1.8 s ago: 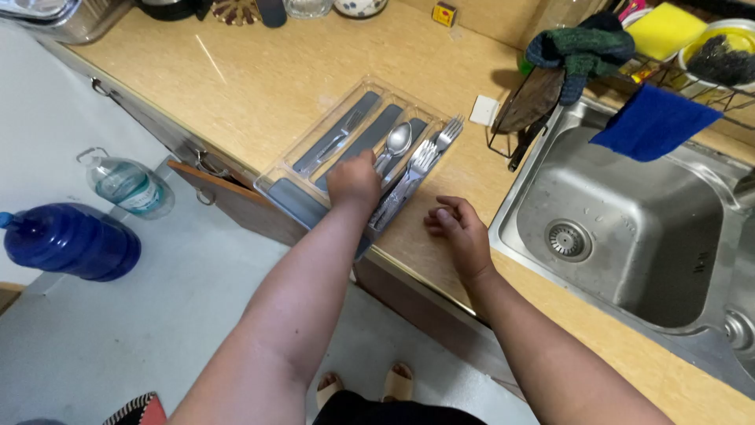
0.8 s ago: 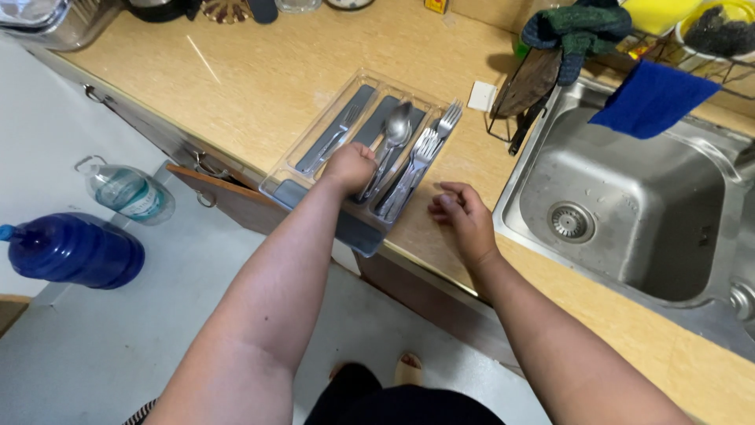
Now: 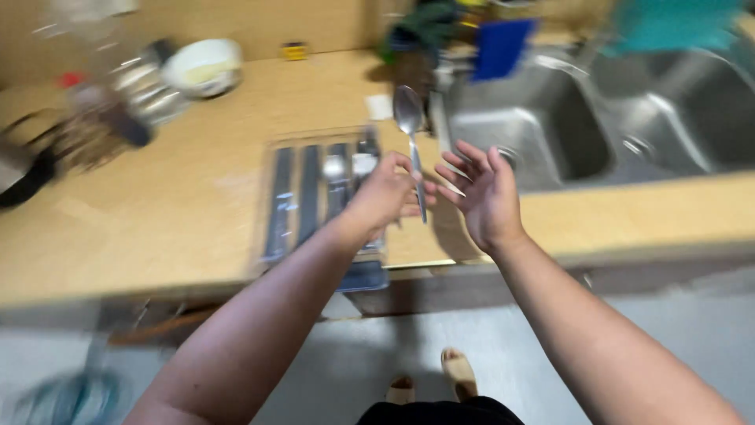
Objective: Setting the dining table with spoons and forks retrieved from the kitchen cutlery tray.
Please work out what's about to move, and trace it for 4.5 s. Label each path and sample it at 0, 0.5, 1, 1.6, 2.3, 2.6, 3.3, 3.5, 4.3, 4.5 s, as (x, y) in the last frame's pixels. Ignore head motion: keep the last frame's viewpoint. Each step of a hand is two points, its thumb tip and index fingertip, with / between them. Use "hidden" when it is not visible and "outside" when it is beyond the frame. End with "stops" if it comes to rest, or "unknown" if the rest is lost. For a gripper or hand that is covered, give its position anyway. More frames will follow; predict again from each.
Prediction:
metal spoon: (414, 151) (729, 335) outside hidden hidden hidden hidden hidden hidden hidden
left hand: (418, 174)/(416, 169) (670, 336)/(669, 337) outside unknown
right hand: (496, 150)/(458, 145) outside unknown

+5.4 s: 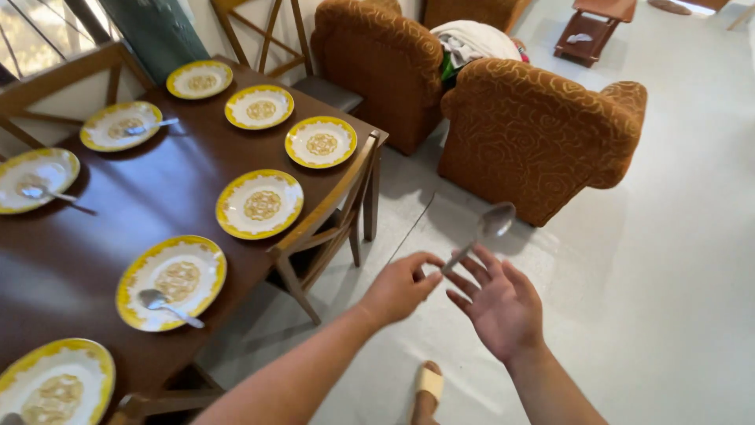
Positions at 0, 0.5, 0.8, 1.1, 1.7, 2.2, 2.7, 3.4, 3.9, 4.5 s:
metal spoon: (470, 246) (468, 108) (439, 64) (426, 27) (336, 11) (259, 76) (224, 104) (225, 35) hidden hidden
left hand: (440, 277)/(442, 268) (467, 140)/(462, 128) (448, 82)/(443, 74) (435, 42)/(429, 40) (356, 12)/(345, 18) (282, 75)/(268, 82) (244, 101)/(236, 107) (235, 40)/(233, 52) (359, 12)/(327, 22) (619, 32)/(579, 55)
right hand: (507, 263)/(472, 246) (501, 98)/(469, 105) (472, 43)/(448, 52) (461, 9)/(440, 19) outside outside/(289, 14) (251, 1)/(247, 22) outside outside (355, 19)/(372, 45)

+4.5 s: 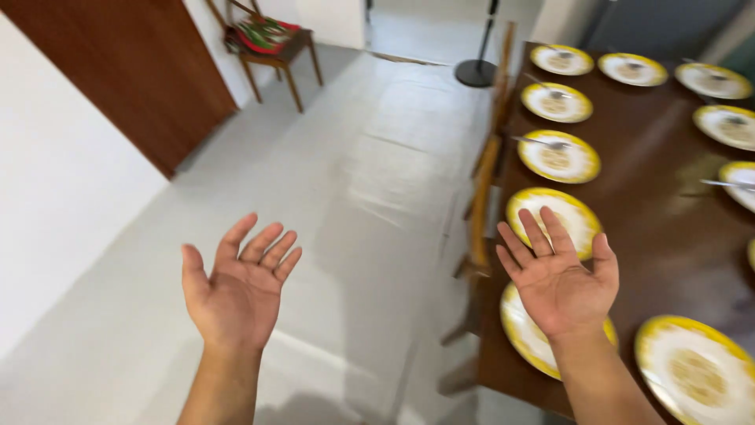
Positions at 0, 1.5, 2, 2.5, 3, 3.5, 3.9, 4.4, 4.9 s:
left hand: (181, 244)/(255, 216) outside/(247, 2) outside outside outside outside outside outside outside
right hand: (602, 234)/(542, 209) outside outside outside outside outside outside outside outside

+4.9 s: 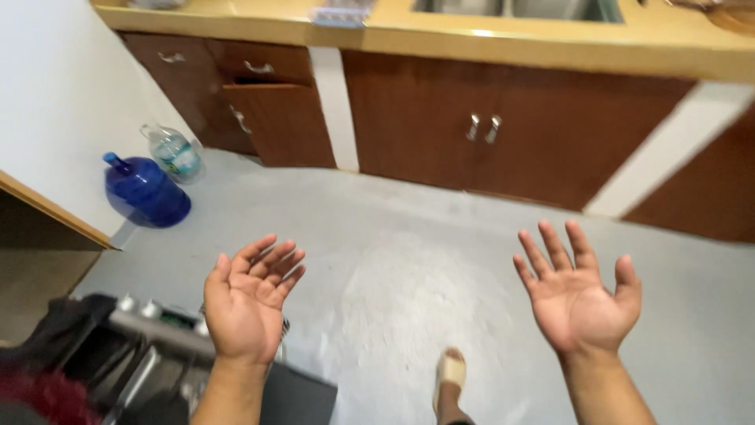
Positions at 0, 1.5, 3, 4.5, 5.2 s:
metal spoon: hidden outside outside outside (664, 136)
left hand: (221, 257)/(272, 239) outside (360, 8)/(357, 10) (437, 3)/(434, 9) (625, 108)/(627, 126)
right hand: (623, 256)/(567, 223) outside (394, 4)/(394, 7) outside (701, 164)/(696, 166)

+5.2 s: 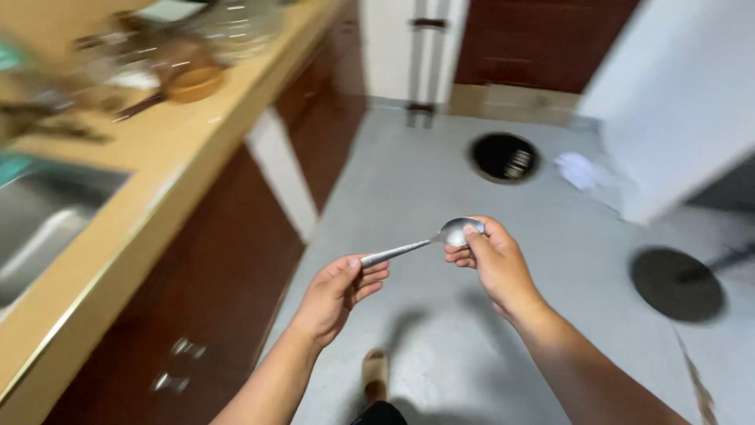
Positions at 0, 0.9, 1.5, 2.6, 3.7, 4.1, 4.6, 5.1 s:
metal spoon: (425, 243) outside outside outside outside outside outside outside
left hand: (356, 260)/(377, 262) outside outside outside outside outside outside outside
right hand: (470, 227)/(457, 226) outside outside outside outside outside outside outside

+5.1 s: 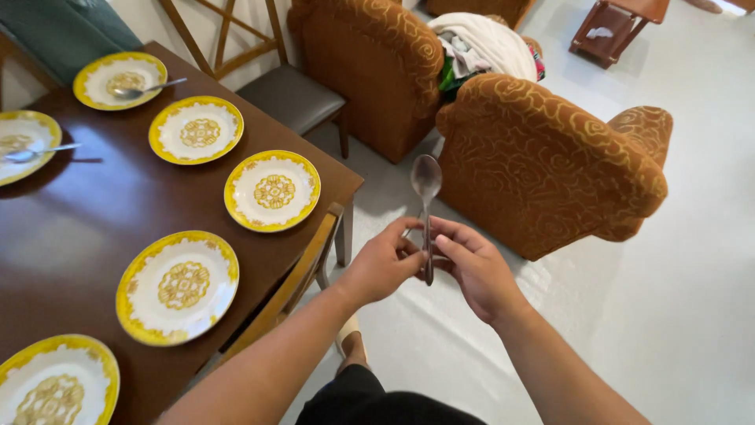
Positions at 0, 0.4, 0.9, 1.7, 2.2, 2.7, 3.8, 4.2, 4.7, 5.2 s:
metal spoon: (427, 218) (310, 105) (232, 125) (225, 142) (222, 111) hidden hidden hidden hidden hidden
left hand: (426, 257)/(425, 235) (333, 130)/(331, 125) (228, 141)/(226, 142) (192, 181)/(202, 185) (142, 190)/(146, 166) (107, 332)/(74, 274) unknown
right hand: (444, 237)/(427, 224) (342, 129)/(337, 126) (270, 130)/(265, 135) (251, 136)/(249, 143) (227, 51)/(213, 61) (185, 19)/(149, 50) unknown

